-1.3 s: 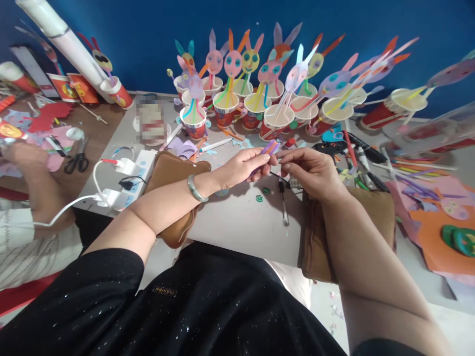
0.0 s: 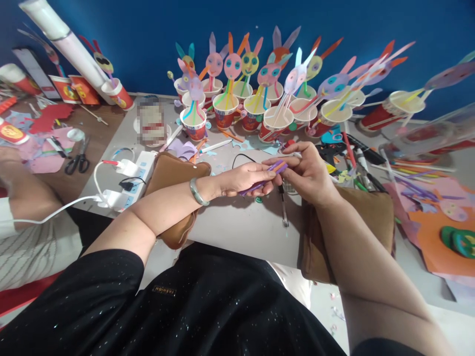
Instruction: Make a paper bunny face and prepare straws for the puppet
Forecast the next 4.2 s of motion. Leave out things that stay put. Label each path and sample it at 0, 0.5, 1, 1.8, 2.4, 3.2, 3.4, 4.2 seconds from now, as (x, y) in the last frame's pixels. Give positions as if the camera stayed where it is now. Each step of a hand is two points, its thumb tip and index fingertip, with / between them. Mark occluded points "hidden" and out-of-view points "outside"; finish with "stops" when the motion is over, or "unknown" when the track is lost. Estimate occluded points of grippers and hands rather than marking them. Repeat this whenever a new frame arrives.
bunch of purple and orange straws: (268, 176) (268, 175) (269, 172) (269, 164) (267, 161) (273, 171) (273, 175) (271, 163)
left hand: (279, 171)/(278, 184) (280, 171)/(279, 184) (280, 167)/(278, 180) (276, 163)/(270, 175) (277, 162)/(268, 169) (282, 175)/(277, 182) (281, 179)/(271, 185) (280, 163)/(276, 170)
right hand: (276, 168)/(286, 154) (281, 173)/(279, 151) (282, 177)/(279, 140) (276, 171)/(271, 163) (279, 170)/(265, 158) (281, 167)/(275, 160) (279, 165)/(275, 166) (276, 169)/(284, 168)

